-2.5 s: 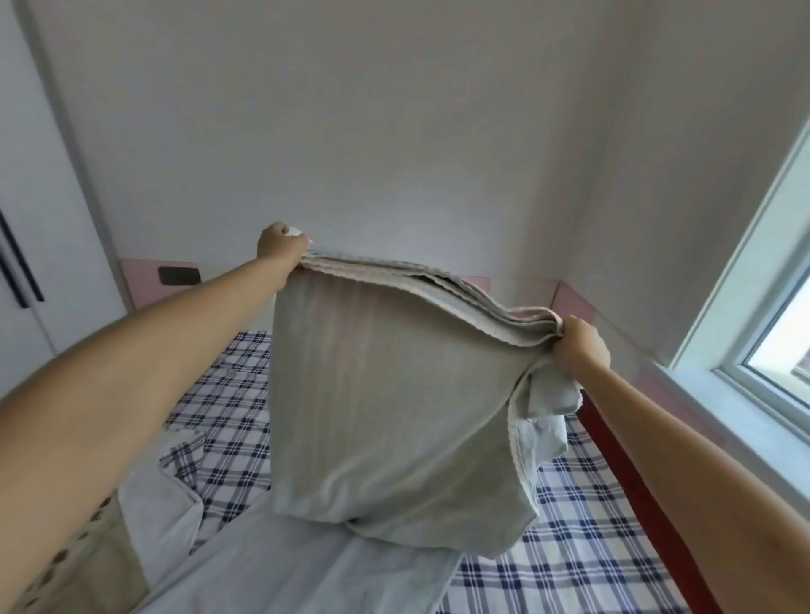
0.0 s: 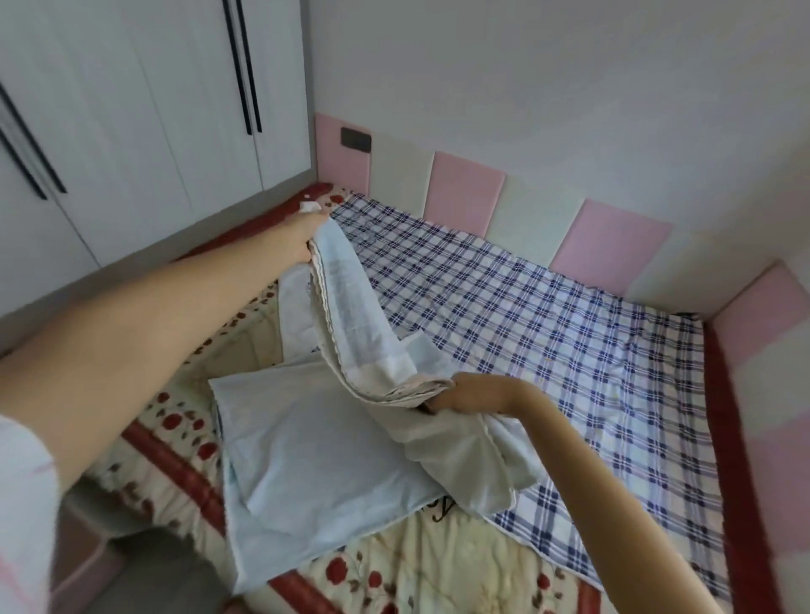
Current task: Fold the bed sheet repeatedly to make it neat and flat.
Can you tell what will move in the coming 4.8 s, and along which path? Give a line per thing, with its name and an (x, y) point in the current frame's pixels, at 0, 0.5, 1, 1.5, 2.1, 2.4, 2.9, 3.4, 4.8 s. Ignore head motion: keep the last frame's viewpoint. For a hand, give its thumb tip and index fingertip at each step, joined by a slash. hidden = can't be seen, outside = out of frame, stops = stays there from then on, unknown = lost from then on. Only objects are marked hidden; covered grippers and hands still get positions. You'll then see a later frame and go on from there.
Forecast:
pale gray-blue bed sheet with lace trim: (373, 430) (289, 384) (293, 385) (451, 315) (400, 377) (385, 387) (375, 396) (363, 402) (347, 408)
right hand: (423, 407)/(439, 421) (270, 442)/(289, 442) (292, 481)/(302, 495) (560, 242)/(598, 252) (398, 416)/(409, 384) (363, 428)/(376, 406) (353, 499)/(368, 491) (312, 518)/(330, 541) (318, 502)/(320, 500)

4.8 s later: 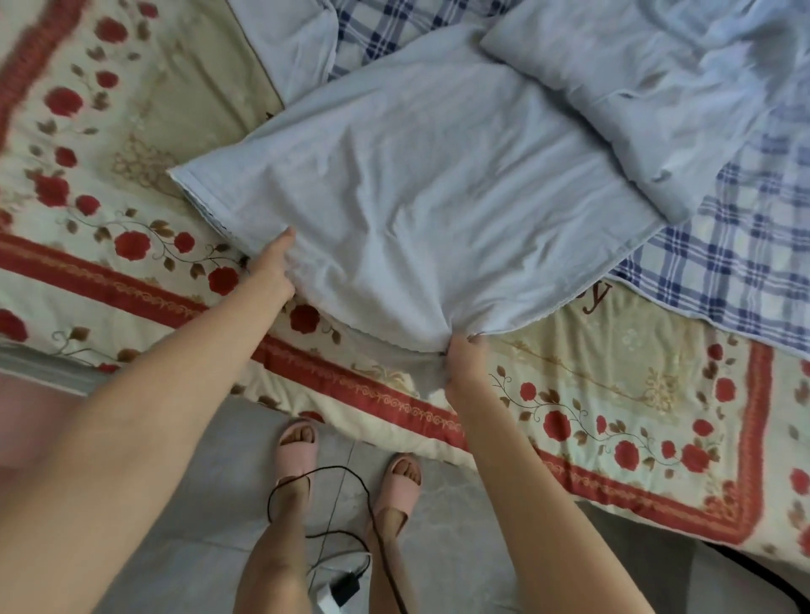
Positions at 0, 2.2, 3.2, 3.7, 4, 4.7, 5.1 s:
pale gray-blue bed sheet with lace trim: (468, 171) outside hidden hidden hidden hidden hidden

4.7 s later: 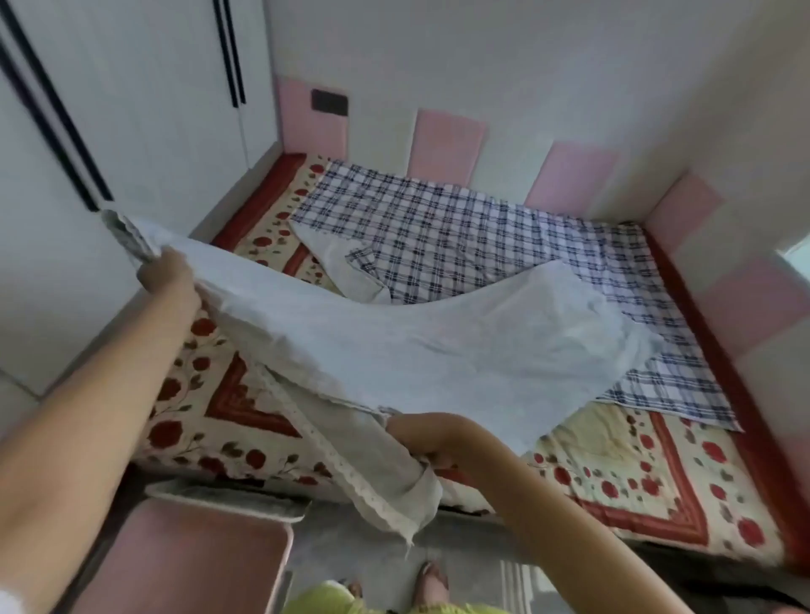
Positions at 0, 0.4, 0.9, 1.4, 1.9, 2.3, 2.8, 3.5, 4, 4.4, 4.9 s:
pale gray-blue bed sheet with lace trim: (424, 354) (345, 414) (434, 370) (453, 353) (446, 374) (463, 374) (464, 377) (444, 388) (445, 384) (441, 378) (444, 368)
left hand: (165, 247)/(167, 257) outside (251, 290)/(236, 288) (376, 363)/(360, 345) (481, 477)/(466, 452) (482, 469)/(479, 452) (496, 466)/(498, 465) (393, 363)/(387, 348) (383, 344)/(385, 342) (388, 329)/(388, 334) (382, 331)/(388, 329)
right hand: (368, 454)/(359, 451) (230, 549)/(224, 555) (389, 449)/(389, 440) (409, 421)/(396, 411) (528, 432)/(532, 429) (546, 398)/(556, 406) (562, 403)/(574, 402) (436, 332)/(437, 333) (435, 320)/(436, 322) (433, 313)/(433, 313) (437, 296)/(436, 300)

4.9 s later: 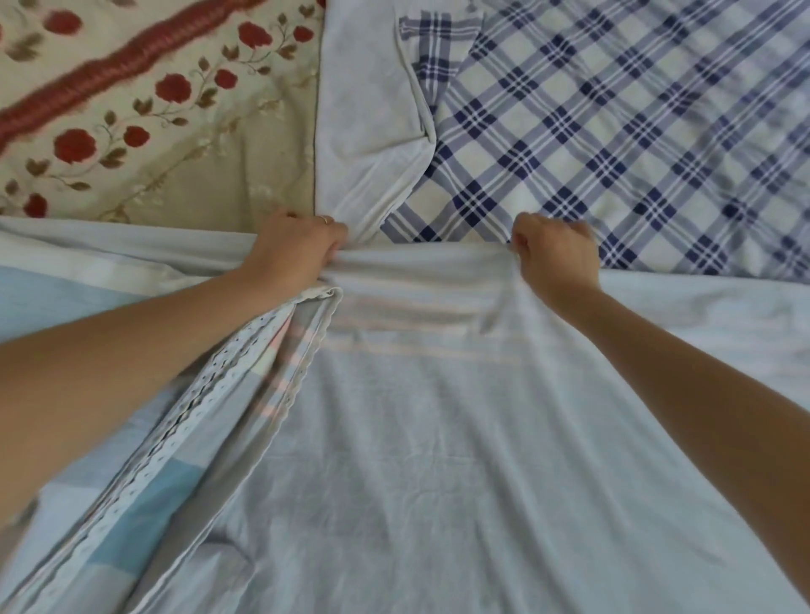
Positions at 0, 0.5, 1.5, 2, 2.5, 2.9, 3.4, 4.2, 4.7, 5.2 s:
pale gray-blue bed sheet with lace trim: (405, 443) (410, 436) (557, 467) (613, 479) (617, 446) (628, 457) (638, 461) (645, 466) (592, 499) (559, 510)
left hand: (315, 249)/(327, 254) (394, 335)/(389, 285) (581, 414)/(487, 298) (664, 412)/(533, 307) (660, 406)/(531, 306) (663, 406)/(535, 305) (666, 407)/(535, 305) (663, 405)/(537, 303) (612, 399)/(555, 336) outside
right hand: (534, 232)/(524, 244) (459, 363)/(439, 321) (723, 304)/(718, 294) outside outside outside outside (688, 442)/(689, 389) outside/(698, 557) outside

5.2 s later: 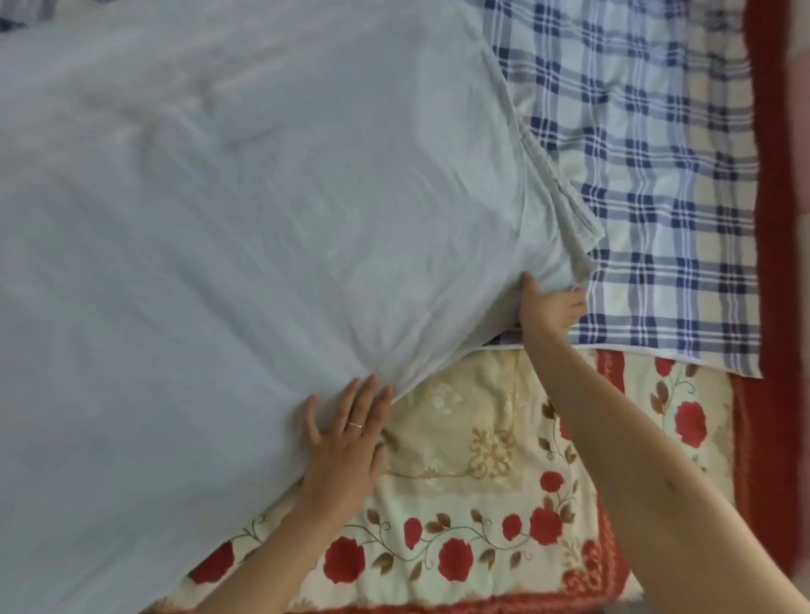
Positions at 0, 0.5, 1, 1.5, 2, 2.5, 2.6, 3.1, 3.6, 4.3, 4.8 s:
pale gray-blue bed sheet with lace trim: (228, 266) (272, 247) (314, 225) (336, 193) (375, 192) (375, 176) (378, 165) (384, 175) (393, 180) (404, 189) (405, 184)
left hand: (385, 448)/(385, 391) (394, 415)/(403, 384) (417, 399)/(426, 373) (430, 310)/(439, 304) (396, 71)/(392, 25) outside outside outside (451, 72)/(464, 32) (488, 125)/(511, 114) (497, 101)/(505, 98)
right hand: (526, 274)/(579, 286) (585, 242)/(588, 246) (589, 237)/(585, 239) (585, 228)/(581, 229) (498, 193)/(519, 187) (501, 191)/(525, 184) (501, 192)/(525, 184) (500, 193)/(525, 183) (499, 192)/(525, 181) (577, 223)/(582, 224) (577, 220)/(579, 227)

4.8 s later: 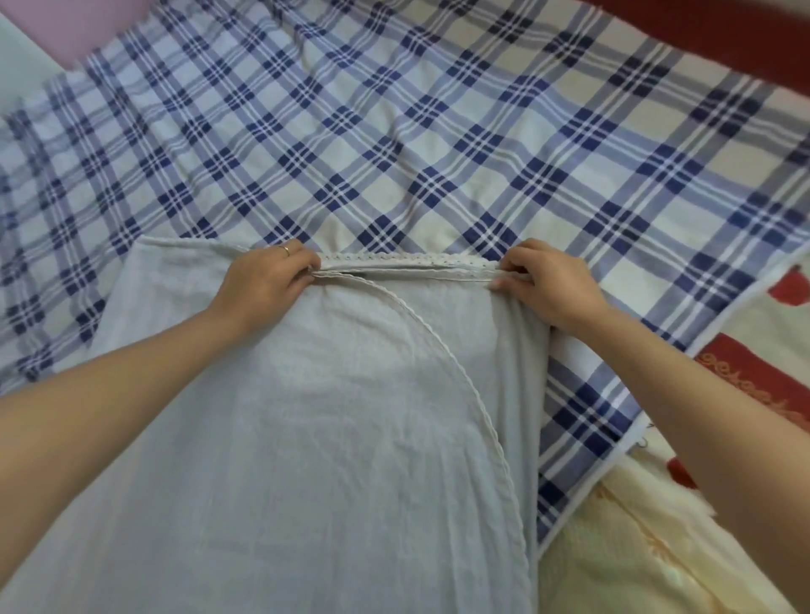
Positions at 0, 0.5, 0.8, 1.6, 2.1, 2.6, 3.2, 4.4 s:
pale gray-blue bed sheet with lace trim: (304, 449) (307, 451) (304, 447) (301, 439) (297, 447) (295, 463) (251, 551) outside
left hand: (309, 277)/(312, 266) (322, 289)/(334, 265) (317, 278)/(319, 269) (327, 272)/(343, 251) (395, 303)/(384, 272) (354, 276)/(343, 273) (510, 567)/(500, 510) outside
right hand: (489, 274)/(501, 270) (501, 276)/(510, 274) (498, 289)/(509, 287) (507, 273)/(519, 280) (510, 271)/(519, 278) (496, 263)/(511, 275) (514, 359)/(533, 337) (519, 391)/(528, 338)

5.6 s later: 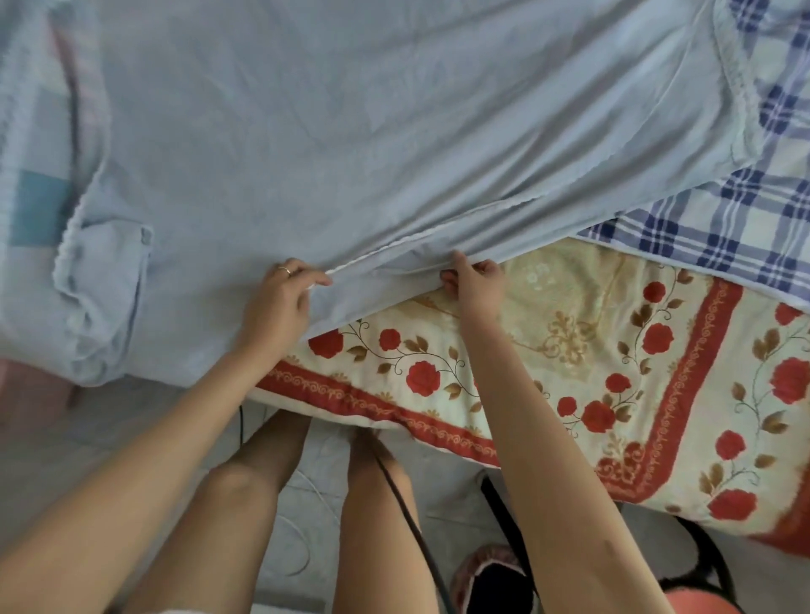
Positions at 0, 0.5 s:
pale gray-blue bed sheet with lace trim: (304, 146) (282, 165)
left hand: (296, 290)/(323, 281) (314, 317)/(320, 306)
right hand: (457, 252)/(460, 264) (403, 272)/(407, 272)

